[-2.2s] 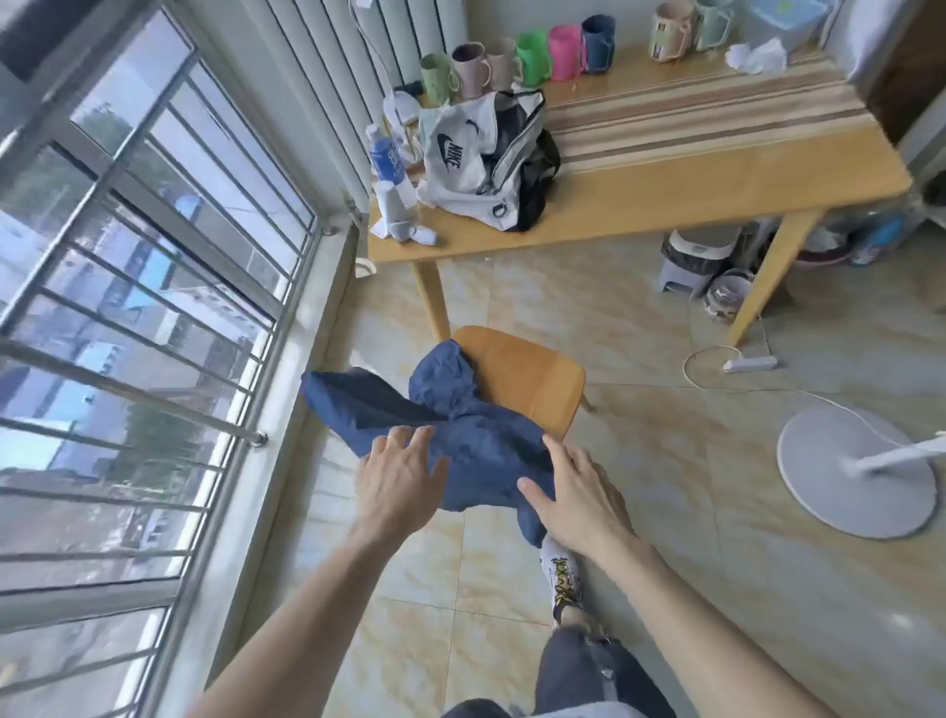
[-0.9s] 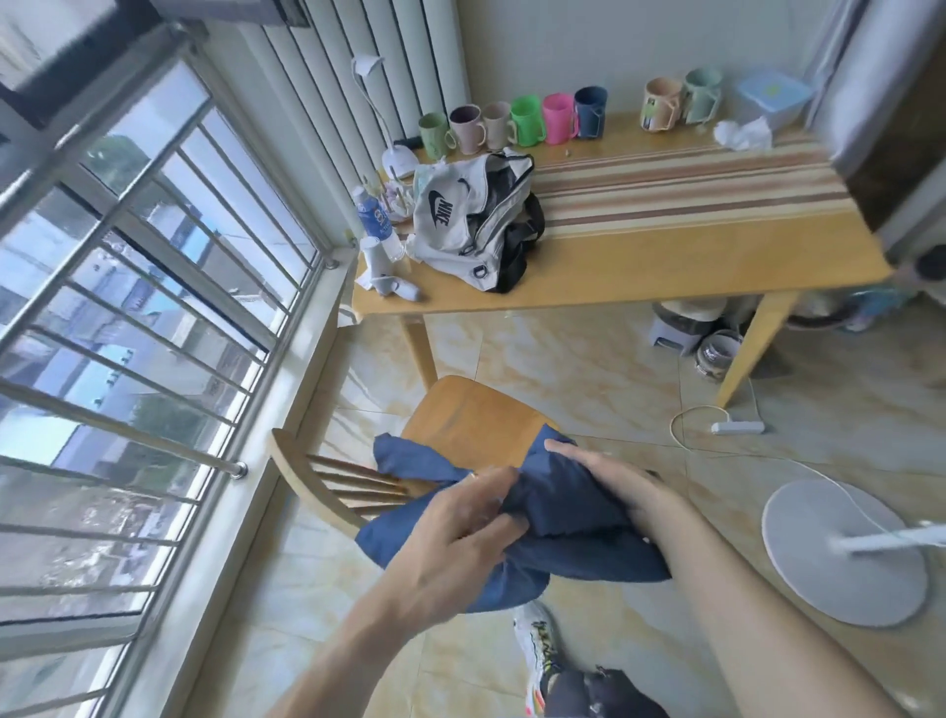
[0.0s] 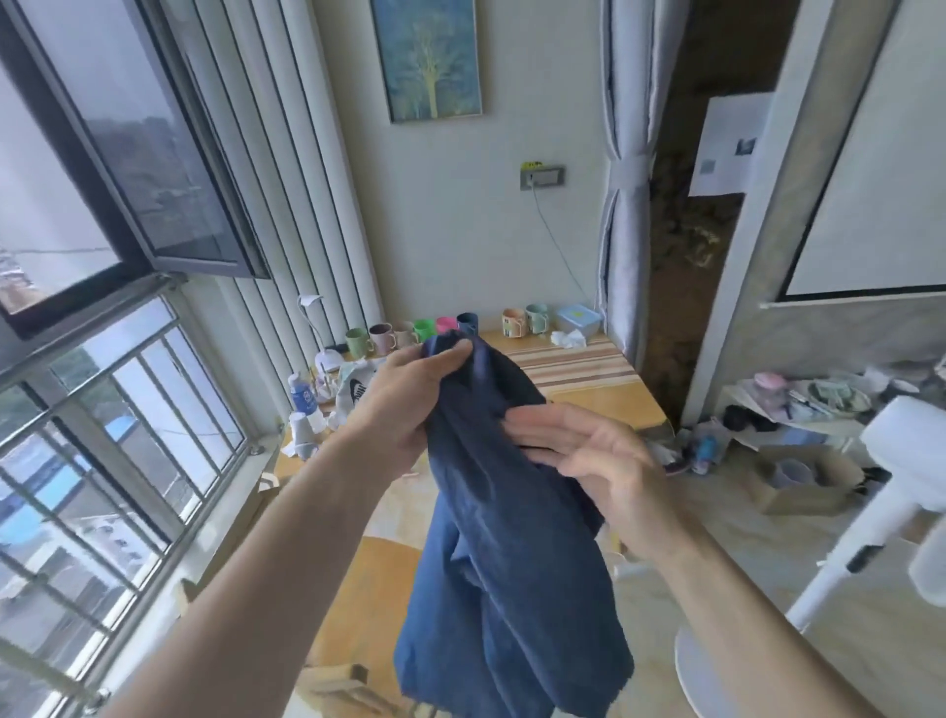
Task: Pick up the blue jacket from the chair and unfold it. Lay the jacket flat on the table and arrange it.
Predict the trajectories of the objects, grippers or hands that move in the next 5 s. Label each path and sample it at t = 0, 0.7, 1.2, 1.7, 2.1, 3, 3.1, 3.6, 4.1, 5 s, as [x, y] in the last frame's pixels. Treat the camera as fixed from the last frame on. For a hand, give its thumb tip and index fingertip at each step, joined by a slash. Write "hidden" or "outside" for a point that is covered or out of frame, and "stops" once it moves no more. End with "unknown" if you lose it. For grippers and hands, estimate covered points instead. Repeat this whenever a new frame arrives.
blue hooded jacket: [506, 548] [571, 327] [562, 279] [528, 262] [520, 336] [517, 355] [519, 361] [519, 365] [517, 356] [525, 379]
left hand: [474, 347]/[479, 355] [522, 219]/[525, 229] [465, 236]/[460, 243] [430, 230]/[454, 227] [441, 306]/[464, 294] [480, 333]/[479, 329] [480, 348]/[478, 348] [488, 328]/[490, 327] [468, 349]/[482, 342] [521, 364]/[516, 357]
right hand: [555, 468]/[508, 421] [666, 292]/[659, 281] [639, 231]/[616, 227] [603, 219]/[585, 220] [588, 302]/[563, 289] [535, 332]/[531, 331] [537, 346]/[541, 348] [526, 330]/[522, 326] [555, 348]/[544, 339] [538, 360]/[541, 353]

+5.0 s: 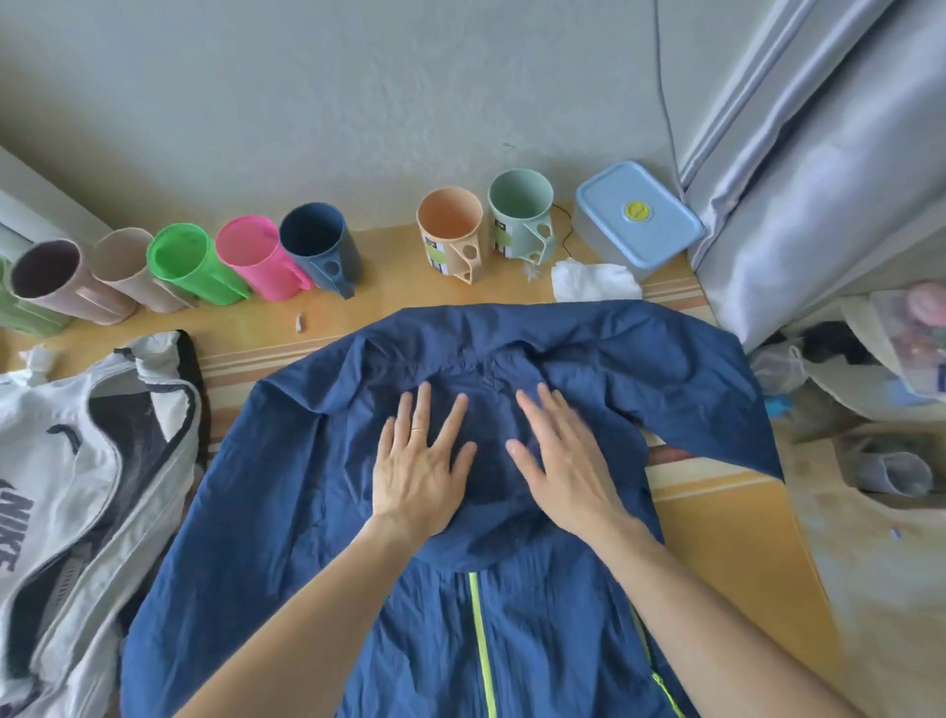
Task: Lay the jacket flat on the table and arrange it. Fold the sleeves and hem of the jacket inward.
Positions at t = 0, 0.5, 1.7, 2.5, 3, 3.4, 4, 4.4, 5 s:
blue hooded jacket: [473, 518] [460, 493] [457, 524] [448, 500] [469, 492] [473, 493] [447, 511] [445, 533] [364, 600]
left hand: [467, 444]/[454, 396] [590, 411]/[584, 364] [481, 386]/[378, 371] [313, 361]/[334, 339] [334, 439]/[331, 447] [317, 432]/[320, 433] [343, 457]/[314, 404] [164, 545]/[150, 573] [151, 396]/[164, 377]
right hand: [515, 439]/[525, 392] [777, 409]/[762, 435] [556, 449]/[558, 401] [617, 411]/[610, 393] [614, 442]/[594, 376] [629, 358]/[627, 350] [462, 435]/[478, 385] [219, 620]/[242, 533] [374, 455]/[386, 409]

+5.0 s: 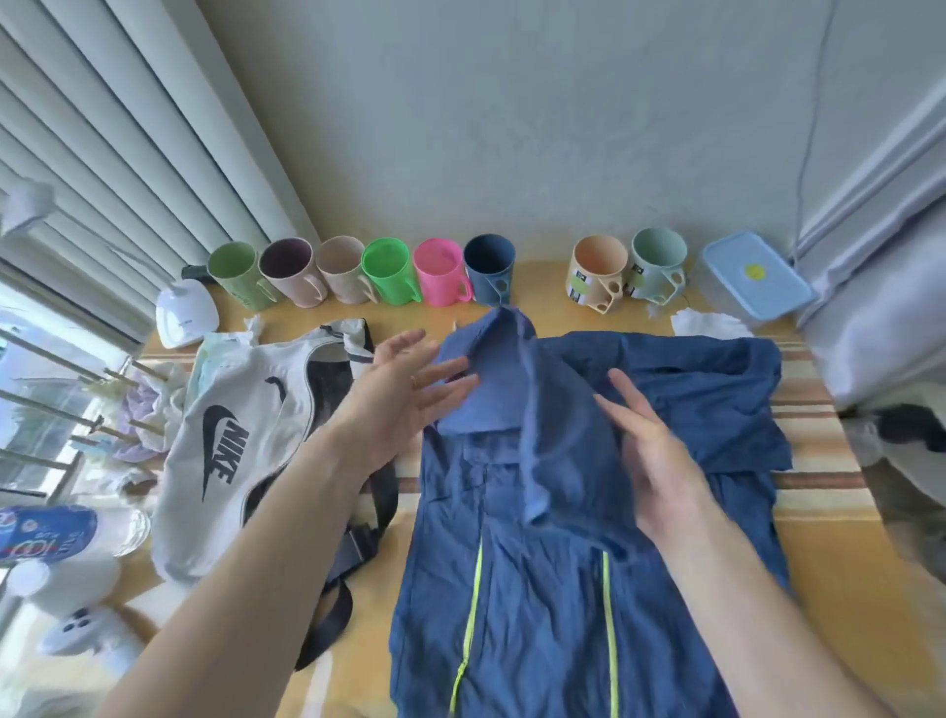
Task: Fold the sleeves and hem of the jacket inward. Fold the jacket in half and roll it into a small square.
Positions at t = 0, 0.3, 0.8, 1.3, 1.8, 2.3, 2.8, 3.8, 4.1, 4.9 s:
blue hooded jacket: [576, 518] [616, 509] [622, 475] [612, 480] [610, 501] [603, 522] [605, 550] [674, 544] [625, 473] [610, 452]
left hand: [440, 348]/[437, 339] [481, 430]/[473, 396] [458, 380]/[469, 367] [464, 437]/[464, 433] [543, 404]/[549, 370] [562, 536]/[570, 488] [450, 652]/[428, 604] [445, 546]/[474, 536] [462, 386]/[456, 411] [580, 434]/[582, 394]
right hand: [592, 414]/[595, 385] [773, 418]/[722, 437] [761, 380]/[777, 371] [788, 389]/[772, 394] [700, 420]/[709, 384] [602, 565]/[611, 509] [752, 713]/[779, 664] [926, 524]/[916, 501] [799, 396]/[800, 398] [656, 429]/[666, 388]

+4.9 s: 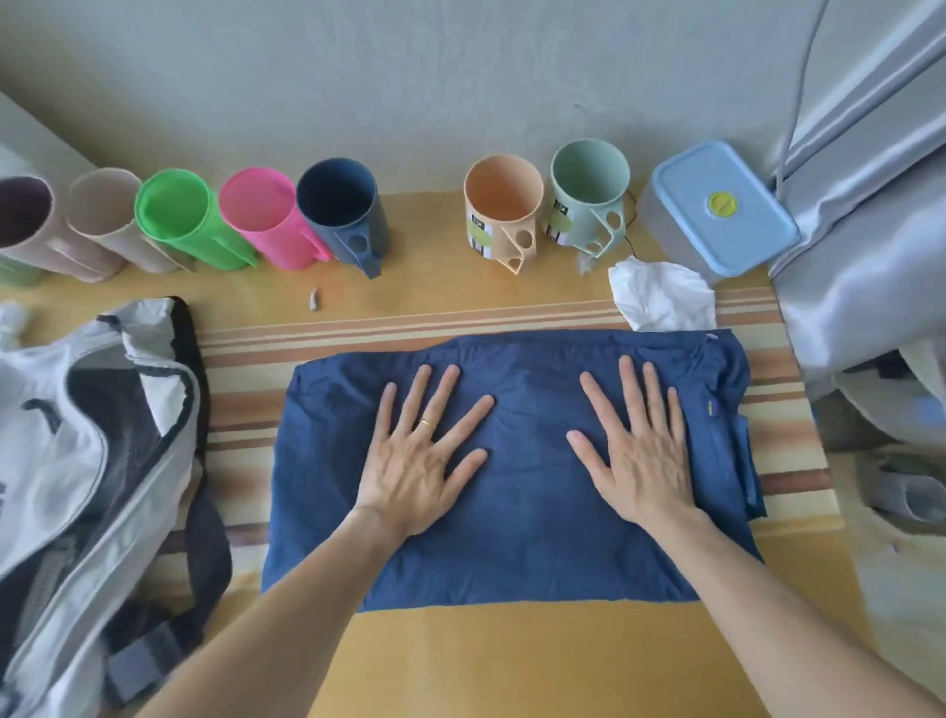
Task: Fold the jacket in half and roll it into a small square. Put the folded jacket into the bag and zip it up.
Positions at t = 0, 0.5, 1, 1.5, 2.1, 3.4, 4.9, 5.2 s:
blue hooded jacket: [517, 474] [515, 470] [667, 485] [628, 463] [638, 466] [547, 413] [438, 500] [80, 704]
left hand: [478, 454]/[481, 397] [332, 503]/[296, 507] [816, 510]/[778, 432] [624, 486]/[630, 430] [641, 515]/[636, 454] [515, 447]/[526, 452] [410, 470]/[396, 437] [65, 653]/[80, 579]
right hand: [579, 435]/[595, 378] [474, 502]/[495, 436] [866, 484]/[772, 462] [655, 493]/[667, 436] [688, 487]/[719, 418] [584, 416]/[575, 385] [442, 499]/[453, 413] [79, 714]/[33, 553]

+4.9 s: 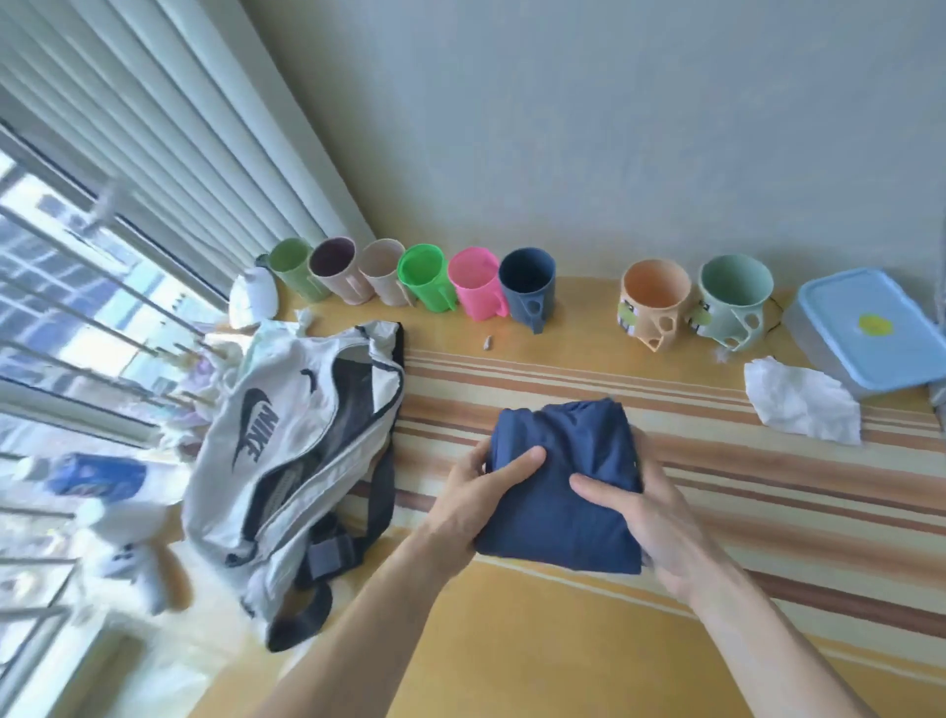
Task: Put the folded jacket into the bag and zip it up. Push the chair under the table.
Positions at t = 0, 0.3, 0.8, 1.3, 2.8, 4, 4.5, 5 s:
blue hooded jacket: [562, 486] [337, 529] [322, 428] [264, 423] hidden hidden hidden hidden
left hand: [549, 455]/[536, 440] [337, 497]/[346, 463] [261, 471]/[277, 472] [172, 472]/[207, 415] [200, 568]/[202, 570] [191, 563]/[185, 586] outside outside
right hand: [567, 481]/[584, 427] [341, 529]/[338, 436] [336, 416]/[348, 383] [252, 436]/[279, 398] [176, 545]/[162, 546] [281, 393]/[280, 372] outside outside

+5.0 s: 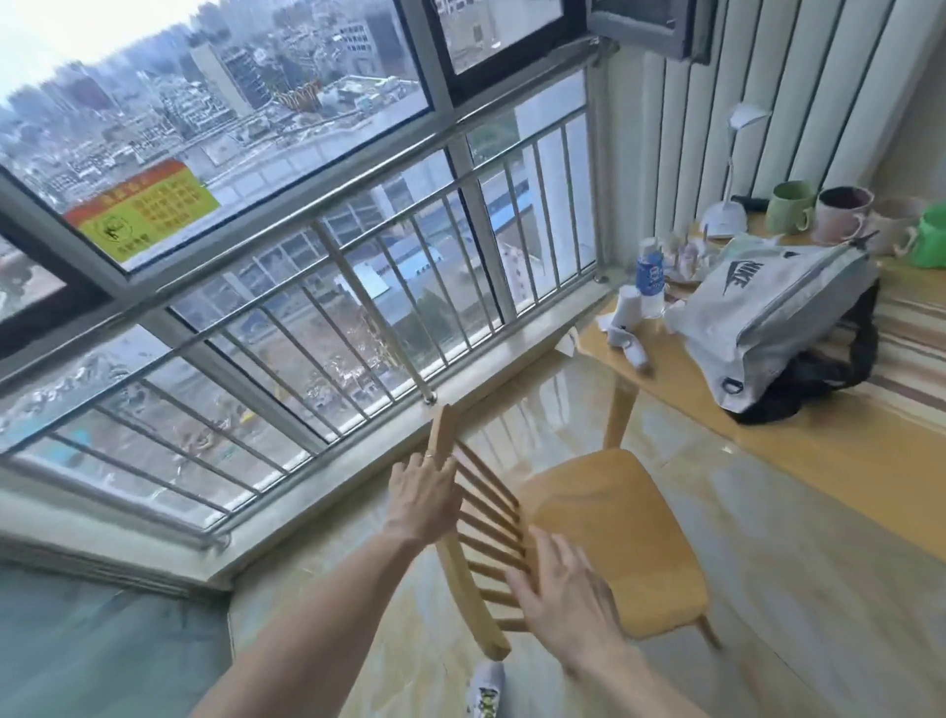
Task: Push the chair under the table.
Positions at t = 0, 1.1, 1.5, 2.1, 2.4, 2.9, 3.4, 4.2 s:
wooden chair: [562, 540] [591, 591] [594, 595] [586, 599] [599, 591] [693, 559] [776, 594] [781, 601]
left hand: [455, 481]/[451, 471] [441, 526]/[443, 509] [455, 489]/[460, 454] [447, 501]/[470, 493] [477, 486]/[485, 469] [607, 437]/[605, 424] [715, 418]/[714, 401] [723, 421]/[720, 419]
right hand: [511, 558]/[532, 519] [493, 659]/[495, 604] [558, 691]/outside [538, 686]/[566, 689] [582, 670]/[612, 685] [792, 605]/[805, 609] outside outside

